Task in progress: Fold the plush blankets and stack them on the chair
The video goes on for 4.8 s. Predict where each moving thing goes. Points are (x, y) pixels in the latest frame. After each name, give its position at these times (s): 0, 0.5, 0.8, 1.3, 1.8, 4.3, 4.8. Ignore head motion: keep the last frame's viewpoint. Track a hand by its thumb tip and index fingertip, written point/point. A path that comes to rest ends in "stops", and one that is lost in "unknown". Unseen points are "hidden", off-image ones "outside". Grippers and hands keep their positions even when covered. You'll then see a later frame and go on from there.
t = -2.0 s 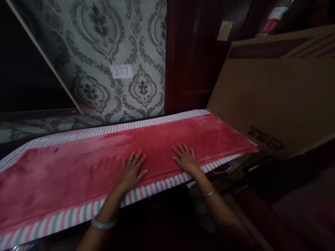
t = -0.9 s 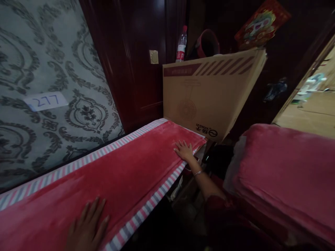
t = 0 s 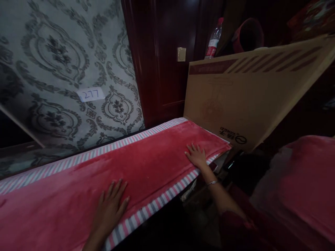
pink plush blanket: (114, 176) (114, 176) (114, 176) (114, 176) (114, 176) (114, 176) (120, 190)
left hand: (125, 197)/(126, 183) (127, 197)/(127, 183) (127, 197)/(128, 183) (155, 194)/(153, 178) (141, 212)/(145, 195) unknown
right hand: (185, 151)/(186, 144) (177, 156)/(177, 147) (179, 158)/(177, 150) (156, 179)/(153, 170) (162, 182)/(158, 175) unknown

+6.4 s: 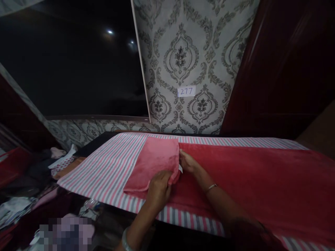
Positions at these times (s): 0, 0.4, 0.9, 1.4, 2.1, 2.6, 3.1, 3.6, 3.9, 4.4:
pink plush blanket: (209, 178) (209, 177) (215, 176) (218, 178) (215, 175) (215, 175) (215, 175) (201, 175) (194, 170) (187, 168)
left hand: (167, 182)/(174, 177) (173, 186)/(181, 178) (183, 193)/(189, 184) (184, 196)/(191, 185) (163, 179)/(158, 165) (152, 156)/(149, 153) (152, 146)/(148, 150) (141, 179)/(135, 189) (139, 184)/(135, 191) (136, 184)/(136, 191)
right hand: (177, 149)/(171, 152) (178, 145)/(179, 139) (186, 148)/(191, 140) (186, 148)/(187, 141) (171, 184)/(173, 168) (168, 187)/(168, 172) (168, 204)/(165, 179) (164, 147)/(163, 140) (156, 141)/(158, 139) unknown

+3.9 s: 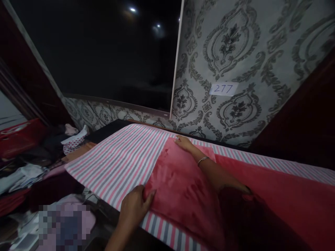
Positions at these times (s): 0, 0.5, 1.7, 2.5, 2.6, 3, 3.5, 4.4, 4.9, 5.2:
pink plush blanket: (228, 194) (217, 188) (246, 205) (252, 201) (252, 201) (252, 201) (252, 201) (252, 201) (252, 201) (240, 188)
left hand: (151, 190)/(145, 196) (148, 189)/(146, 197) (180, 148)/(179, 140) (183, 148)/(180, 142) (183, 148)/(180, 142) (183, 148)/(178, 141) (183, 151)/(179, 141) unknown

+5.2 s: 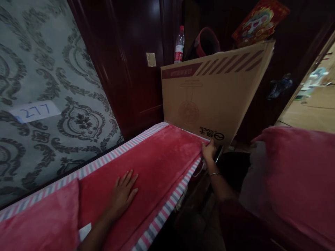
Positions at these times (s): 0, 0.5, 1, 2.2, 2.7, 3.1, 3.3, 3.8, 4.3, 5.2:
pink plush blanket: (110, 203) (112, 192) (116, 192) (102, 222) (102, 222) (102, 222) (101, 219) stops
left hand: (135, 188)/(138, 175) (140, 193)/(141, 175) (129, 163)/(132, 162) (111, 162)/(112, 163) (111, 159)/(108, 160) (109, 160)/(103, 157) (118, 158)/(111, 151) (142, 161)/(138, 151) (150, 154)/(146, 147) (124, 161)/(117, 154)

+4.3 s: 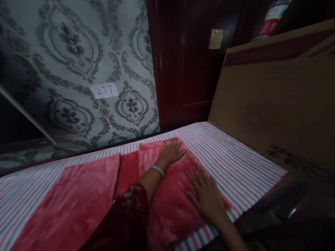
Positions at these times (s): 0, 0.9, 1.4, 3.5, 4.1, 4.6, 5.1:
left hand: (186, 152)/(182, 143) (158, 150)/(153, 140) (158, 159)/(152, 148) (30, 245)/(31, 227) outside/(23, 235) (16, 220)/(40, 218) (71, 149)/(74, 136)
right hand: (187, 190)/(186, 172) (177, 147)/(177, 137) (170, 146)/(172, 140) (107, 197)/(112, 173) outside/(69, 226) outside/(37, 250) (66, 248)/(63, 205)

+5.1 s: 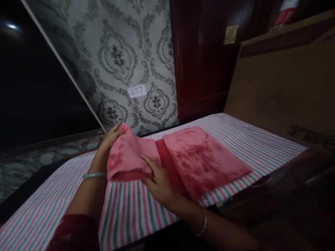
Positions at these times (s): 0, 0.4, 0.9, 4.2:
pink plush blanket: (170, 162) (191, 159) (193, 162) (164, 166)
left hand: (124, 131)/(122, 123) (192, 121)/(191, 116) (190, 123)/(188, 123) (153, 131)/(155, 131)
right hand: (145, 178)/(139, 156) (213, 157)/(209, 151) (238, 150)/(232, 148) (158, 127)/(158, 125)

